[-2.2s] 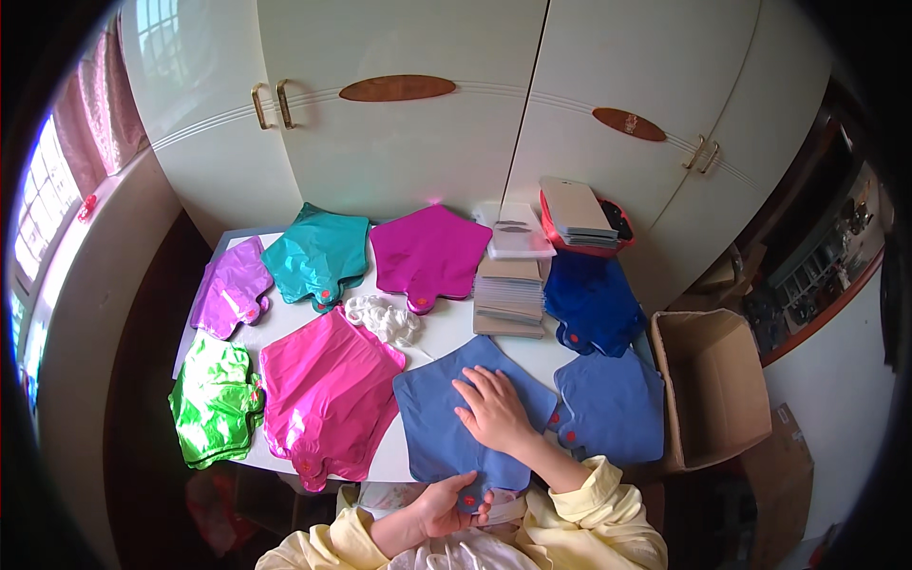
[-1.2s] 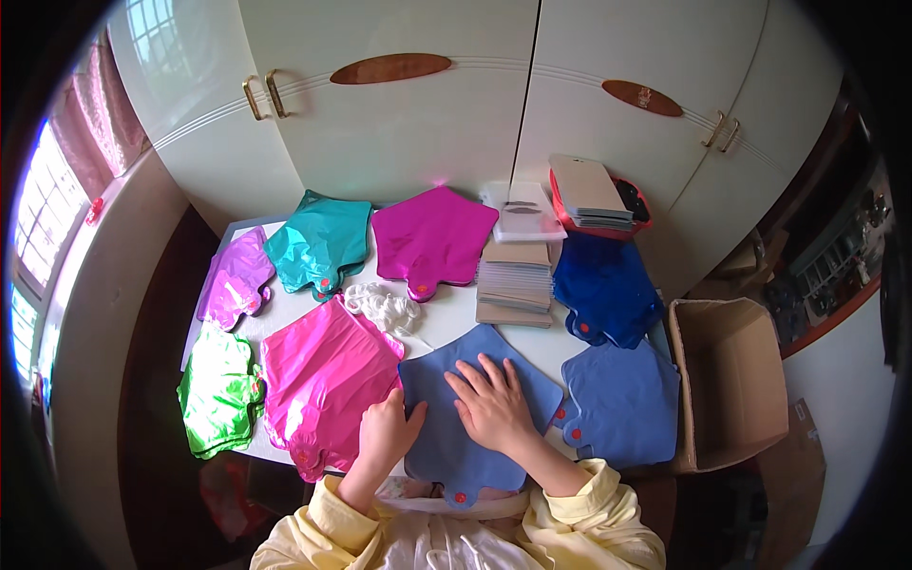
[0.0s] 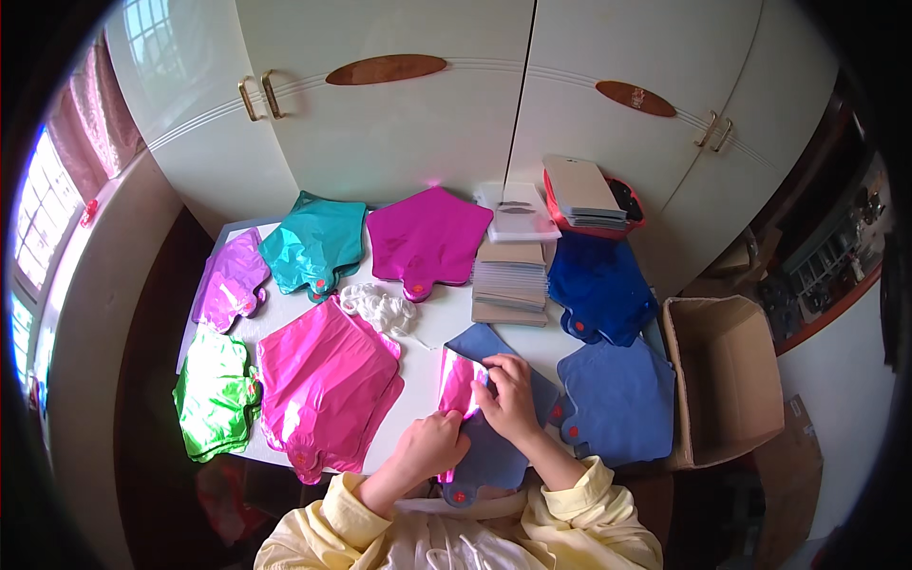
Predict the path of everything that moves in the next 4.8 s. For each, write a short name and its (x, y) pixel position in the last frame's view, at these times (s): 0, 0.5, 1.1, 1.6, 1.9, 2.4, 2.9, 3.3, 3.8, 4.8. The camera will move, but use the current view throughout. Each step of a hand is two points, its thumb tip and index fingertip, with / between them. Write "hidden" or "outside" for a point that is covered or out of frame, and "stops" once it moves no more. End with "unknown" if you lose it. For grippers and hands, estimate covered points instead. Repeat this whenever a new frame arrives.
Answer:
stack of blue and pink star foil balloons: (482, 410) (481, 410) (481, 410) (483, 407) (482, 409) (487, 406) (479, 403) (468, 402) (459, 399) (456, 397)
left hand: (465, 436)/(452, 429) (450, 444)/(457, 389) (451, 416)/(454, 373) (449, 408)/(453, 365) (447, 473)/(450, 401) (467, 455)/(478, 383) (465, 457)/(468, 393) (462, 453)/(471, 390) (444, 434)/(437, 390) (440, 382)/(428, 376)
right hand: (477, 384)/(485, 375) (477, 387)/(486, 384) (462, 424)/(464, 396) (461, 426)/(466, 395) (458, 434)/(466, 396) (501, 386)/(530, 349) (514, 388)/(540, 355) (488, 430)/(508, 400) (462, 434)/(468, 397) (454, 440)/(458, 408)

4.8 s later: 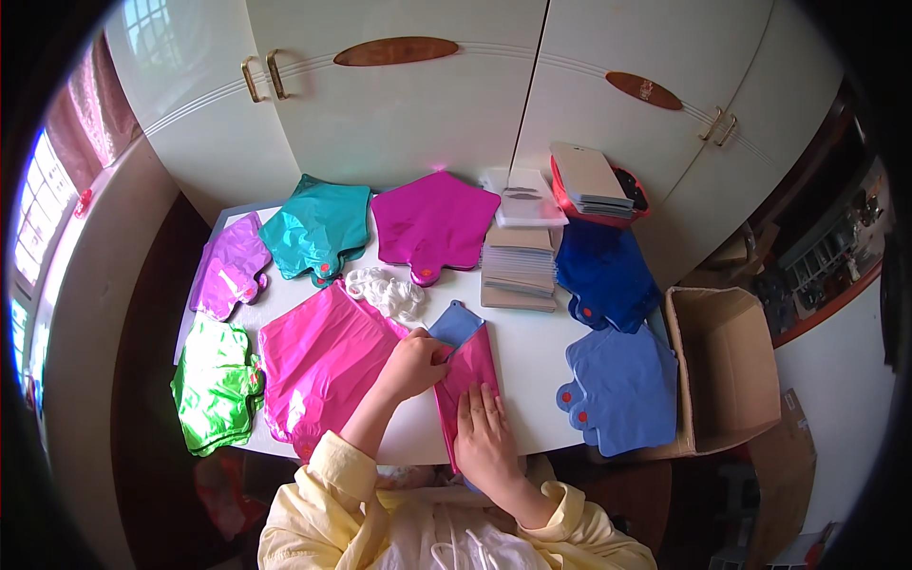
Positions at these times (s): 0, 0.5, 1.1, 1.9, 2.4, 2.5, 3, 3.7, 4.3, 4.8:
left hand: (447, 368)/(436, 362) (447, 367)/(433, 360) (445, 367)/(435, 354) (454, 371)/(455, 363) (483, 385)/(489, 360) (484, 372)/(486, 345) (464, 336)/(474, 304) (469, 336)/(476, 304) (474, 343)/(475, 306) (445, 354)/(422, 315)
right hand: (463, 427)/(467, 394) (451, 431)/(455, 401) (442, 445)/(443, 416) (448, 445)/(445, 419) (447, 448)/(445, 424) (448, 445)/(446, 421) (457, 431)/(446, 406) (499, 398)/(491, 369) (495, 419)/(481, 402) (481, 426)/(467, 398)

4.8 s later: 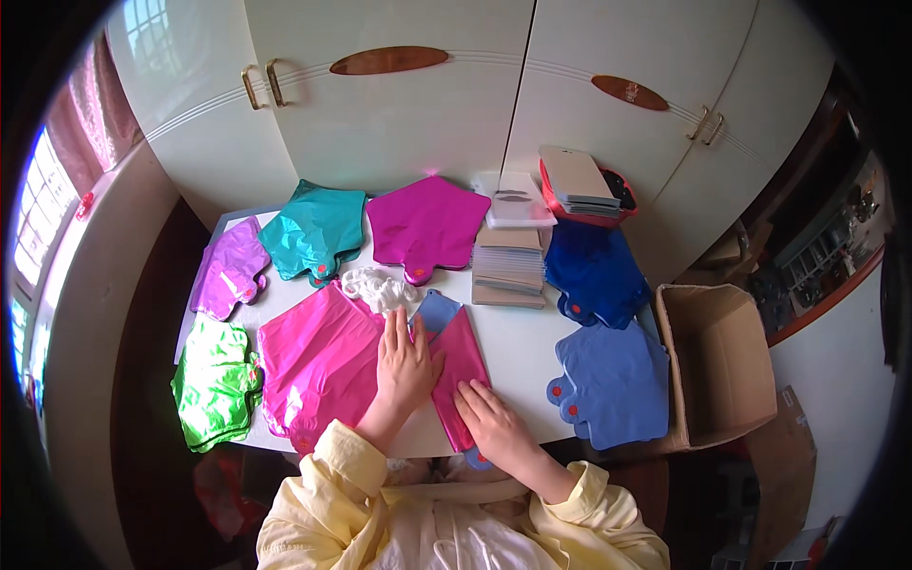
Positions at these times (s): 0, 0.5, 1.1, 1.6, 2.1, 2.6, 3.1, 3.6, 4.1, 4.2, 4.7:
left hand: (439, 351)/(416, 313) (438, 370)/(409, 327) (450, 411)/(433, 373) (423, 355)/(419, 328) (442, 355)/(422, 342) (443, 357)/(421, 342) (445, 358)/(424, 345) (456, 347)/(433, 328) (450, 343)/(438, 339) (441, 347)/(429, 346) (429, 353)/(421, 346)
right hand: (473, 421)/(459, 394) (464, 415)/(457, 394) (462, 414)/(449, 393) (459, 410)/(449, 391) stops

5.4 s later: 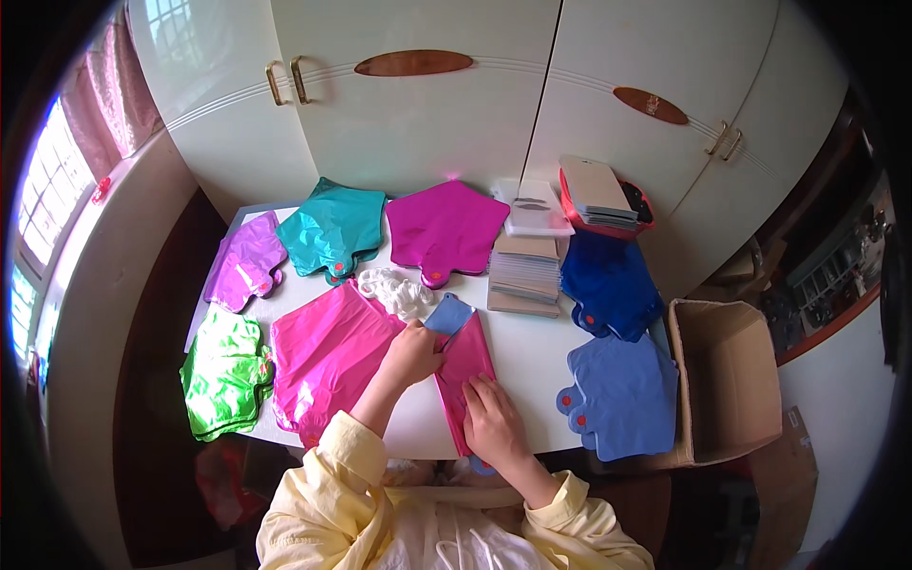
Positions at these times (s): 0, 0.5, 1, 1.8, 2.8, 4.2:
left hand: (440, 359)/(432, 351) (479, 384)/(483, 373) (476, 361)/(476, 331) (479, 366)/(472, 311) (481, 368)/(475, 311) (453, 371)/(438, 323)
right hand: (471, 409)/(468, 384) (470, 411)/(467, 387) (470, 415)/(465, 387) (493, 452)/(488, 431) (493, 373)/(515, 350) (470, 417)/(465, 397)

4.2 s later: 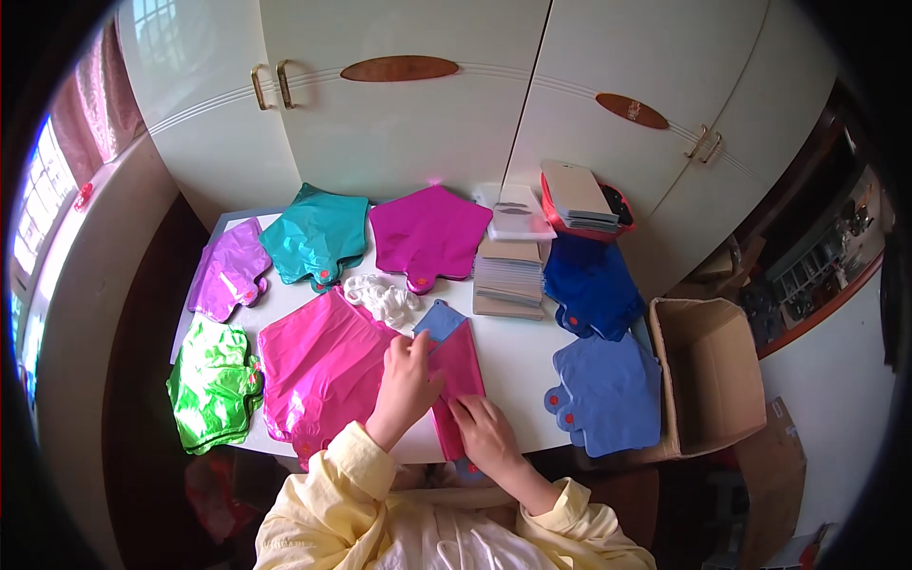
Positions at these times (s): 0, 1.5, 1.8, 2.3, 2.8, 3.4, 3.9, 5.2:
left hand: (441, 375)/(425, 328) (453, 454)/(451, 426) (437, 404)/(431, 385) (441, 371)/(408, 327) (443, 395)/(427, 393) (451, 396)/(433, 391) (450, 397)/(438, 391) (451, 397)/(431, 401)
right hand: (461, 419)/(455, 400) (469, 417)/(456, 396) (467, 419)/(455, 402) (467, 422)/(454, 401) (466, 425)/(454, 403) (478, 412)/(474, 392) (480, 411)/(482, 389) (476, 413)/(484, 386)

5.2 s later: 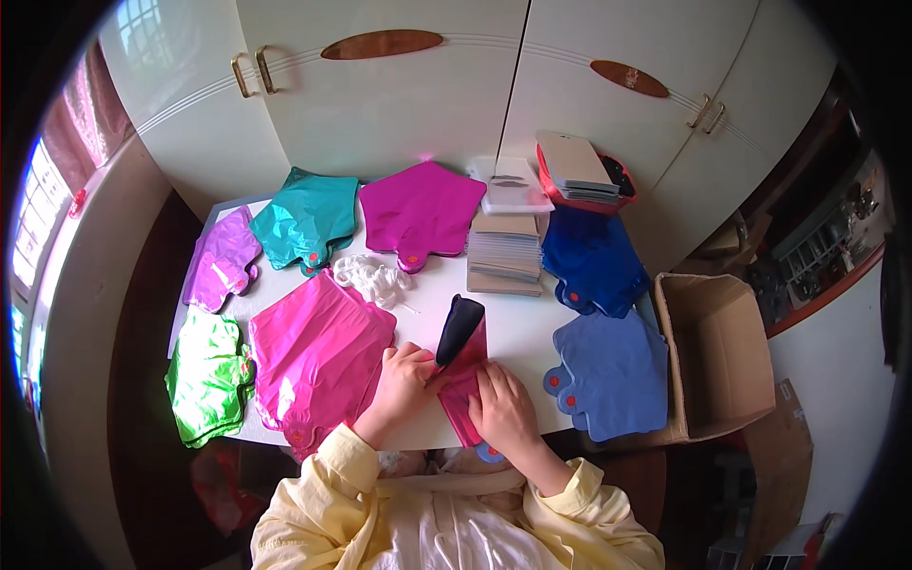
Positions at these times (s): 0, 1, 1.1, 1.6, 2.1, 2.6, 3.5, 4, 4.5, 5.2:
stack of blue and pink star foil balloons: (462, 370) (461, 370) (460, 368) (459, 373) (474, 399) (478, 401) (452, 354) (453, 361) (452, 363) (471, 387)
left hand: (447, 380)/(426, 385) (440, 389)/(428, 383) (438, 390)/(427, 384) (441, 380)/(429, 378) (436, 390)/(453, 370) (433, 392)/(451, 368) (444, 358)/(433, 352) (433, 367)/(431, 361) (434, 369)/(436, 357) (437, 380)/(448, 356)
right hand: (473, 396)/(481, 368) (475, 398)/(479, 371) (475, 398)/(477, 372) (474, 399)/(473, 373) (473, 402)/(484, 366) (471, 405)/(483, 364) (465, 384)/(457, 362) (467, 381)/(461, 358) (469, 381)/(468, 357) (463, 390)/(472, 353)

